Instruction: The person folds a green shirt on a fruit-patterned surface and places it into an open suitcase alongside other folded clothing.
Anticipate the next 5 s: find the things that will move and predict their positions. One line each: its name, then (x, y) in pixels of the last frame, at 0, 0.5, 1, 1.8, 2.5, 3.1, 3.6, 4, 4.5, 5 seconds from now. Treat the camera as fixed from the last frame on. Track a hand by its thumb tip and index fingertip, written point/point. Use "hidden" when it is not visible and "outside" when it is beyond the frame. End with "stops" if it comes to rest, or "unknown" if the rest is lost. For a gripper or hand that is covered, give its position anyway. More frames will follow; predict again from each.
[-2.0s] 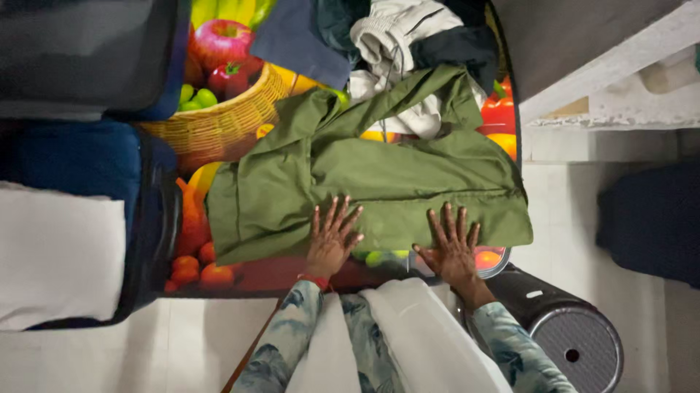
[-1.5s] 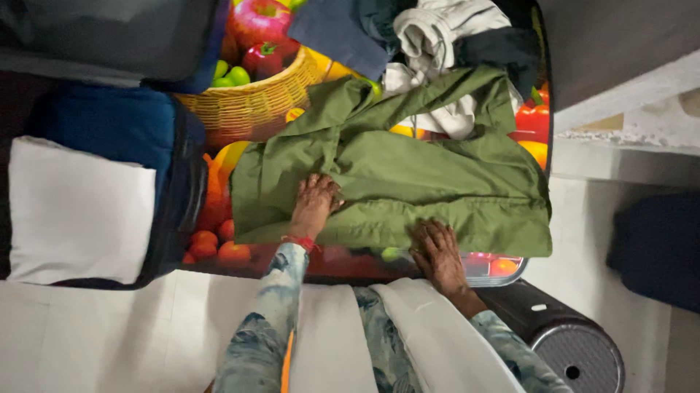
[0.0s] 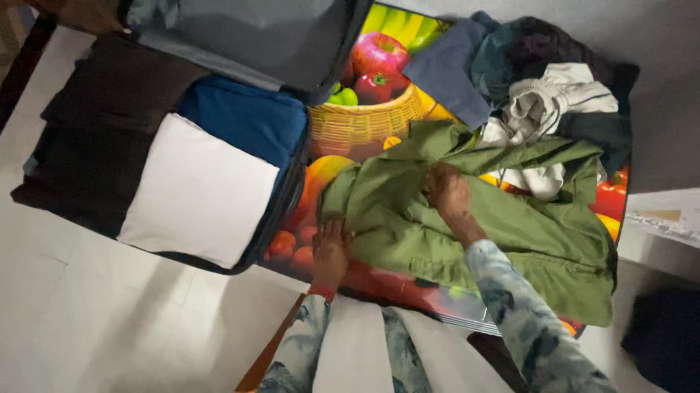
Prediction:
green shirt: (465, 218) (466, 207) (464, 206) (469, 216) (467, 221) (465, 225) (463, 227) (461, 224) (470, 232) (467, 231)
left hand: (349, 237)/(337, 220) (366, 210)/(349, 182) (347, 196)/(345, 176) (339, 192)/(339, 178) (353, 208)/(328, 191) (348, 201)/(358, 200) (342, 207)/(339, 211) (348, 212)/(354, 203) (448, 256)/(441, 221) (476, 281)/(504, 264)
right hand: (429, 177)/(429, 170) (421, 155)/(425, 139) (456, 118)/(464, 110) (519, 229)/(536, 207) (518, 244)/(521, 248) (531, 266)/(526, 250) (545, 306)/(554, 300) (557, 276)/(553, 263) (558, 273)/(562, 273) (570, 282)/(572, 280)

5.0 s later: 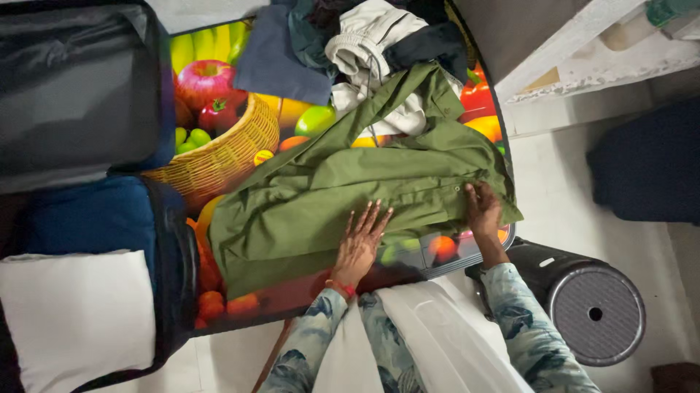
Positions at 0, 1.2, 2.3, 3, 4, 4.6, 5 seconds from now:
left hand: (381, 236)/(392, 210) (363, 235)/(342, 209) (250, 265)/(233, 261) (298, 231)/(279, 211) (308, 173)/(313, 154) (362, 167)/(361, 130) (341, 135)/(341, 128)
right hand: (467, 189)/(470, 186) (426, 231)/(432, 198) (365, 252)/(362, 241) (354, 250)/(342, 223) (424, 129)/(416, 114) (431, 107)/(438, 98) (455, 117)/(455, 97)

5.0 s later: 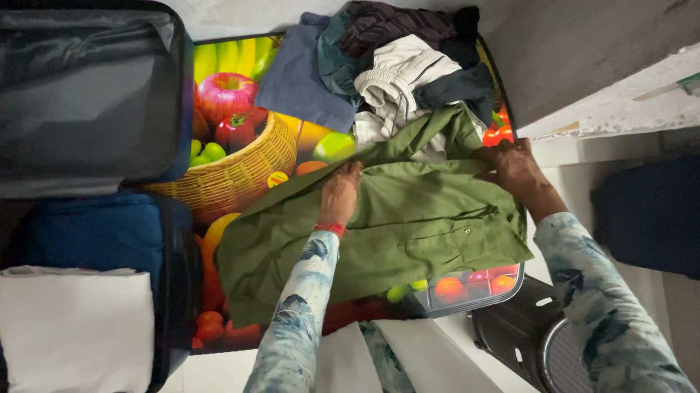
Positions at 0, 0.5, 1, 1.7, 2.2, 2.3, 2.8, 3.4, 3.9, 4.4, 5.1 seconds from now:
green shirt: (372, 227) (374, 232) (373, 236) (372, 233) (364, 234) (367, 232) (366, 228) (361, 232) (361, 231) (366, 233) (353, 233)
left hand: (358, 173)/(358, 165) (357, 221)/(369, 205) (368, 250)/(380, 232) (300, 251)/(294, 234) (260, 226)/(232, 201) (270, 221)/(229, 189) (264, 184)/(264, 178) (264, 223)/(249, 212) (269, 231)/(251, 197) (262, 230)/(250, 231) (247, 228)/(246, 222)
right hand: (478, 173)/(480, 152) (502, 196)/(499, 193) (489, 215)/(485, 210) (339, 238)/(344, 220) (337, 241)/(334, 227) (340, 228)/(348, 223) (345, 211)/(358, 210) (347, 231)/(337, 224) (350, 209)/(358, 218) (350, 238)/(364, 233) (360, 175)/(364, 171)

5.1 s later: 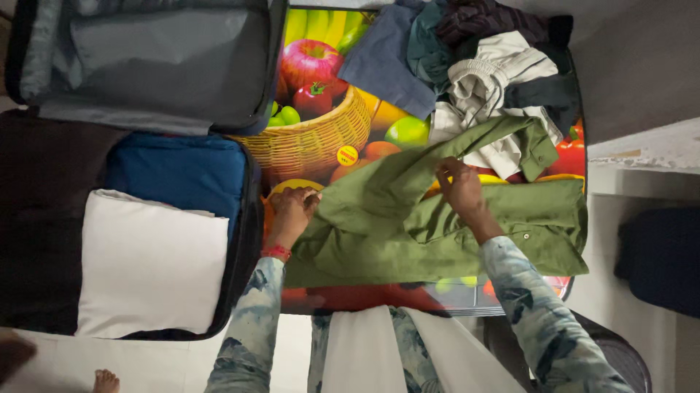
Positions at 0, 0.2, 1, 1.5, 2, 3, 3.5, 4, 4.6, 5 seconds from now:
green shirt: (422, 223) (427, 225) (424, 226) (429, 232) (437, 235) (439, 249) (430, 246) stops
left hand: (319, 199)/(317, 193) (317, 195)/(313, 190) (307, 201)/(304, 199) (410, 241)/(392, 213) (378, 251)/(394, 226) (413, 252)/(410, 224) (466, 239)/(474, 216) (444, 216)/(436, 207) (427, 238)/(416, 195) (407, 273)/(414, 253)
right hand: (439, 168)/(443, 165) (425, 181)/(431, 159) (493, 171)/(481, 161) (491, 191)/(488, 192) (552, 184)/(540, 176) (614, 235)/(600, 220) (570, 249)/(567, 246) (559, 252)/(566, 243) (557, 249)/(549, 237) (555, 248)/(564, 240)

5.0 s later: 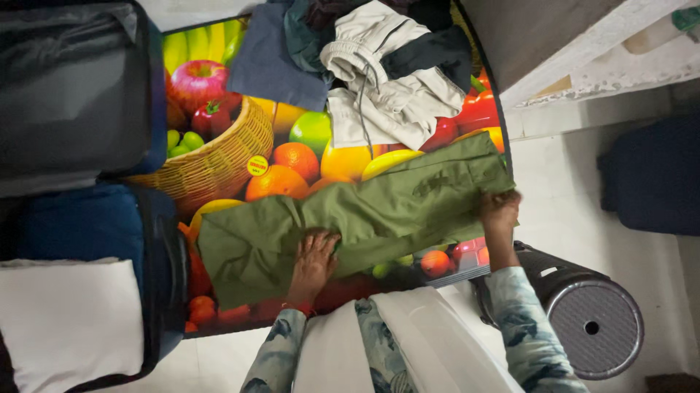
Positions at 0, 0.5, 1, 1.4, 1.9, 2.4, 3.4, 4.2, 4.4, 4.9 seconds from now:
green shirt: (357, 222) (353, 223) (348, 225) (349, 221) (343, 219) (334, 219) (344, 219) (343, 219) (341, 221) (333, 224)
left hand: (335, 257)/(336, 236) (307, 266)/(313, 245) (312, 276)/(292, 249) (244, 219)/(229, 200) (247, 202)/(242, 199) (230, 212)/(227, 214) (236, 212)/(242, 212) (236, 215)/(238, 217) (236, 216)/(238, 216) (215, 217)/(217, 214)
right hand: (482, 193)/(493, 183) (420, 211)/(438, 178) (385, 227)/(395, 200) (320, 259)/(310, 246) (311, 264)/(313, 252) (307, 259)/(299, 243) (324, 259)/(319, 257) (323, 248)/(325, 251) (320, 248)/(325, 258) (301, 262)/(310, 271)

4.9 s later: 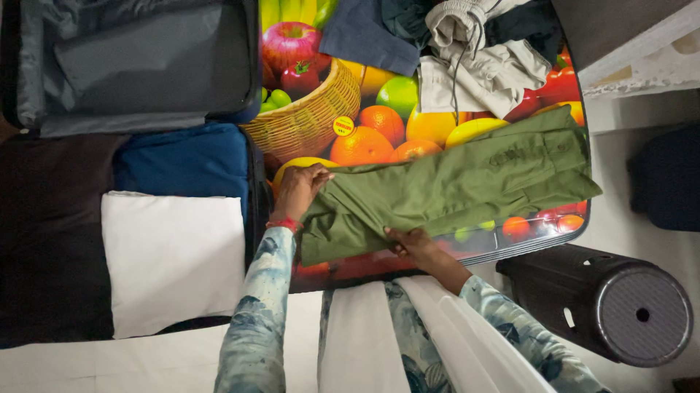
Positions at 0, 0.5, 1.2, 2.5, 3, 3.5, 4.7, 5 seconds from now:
left hand: (328, 174)/(325, 173) (326, 191)/(317, 186) (300, 163)/(285, 138) (310, 196)/(301, 184) (319, 177)/(306, 173) (309, 172)/(304, 172) (323, 169)/(307, 178) (316, 167)/(308, 170)
right hand: (389, 232)/(395, 241) (430, 235)/(415, 235) (355, 226)/(357, 219) (329, 162)/(327, 159) (335, 162)/(339, 147) (377, 215)/(375, 207) (371, 216)/(369, 200) (395, 193)/(390, 182)

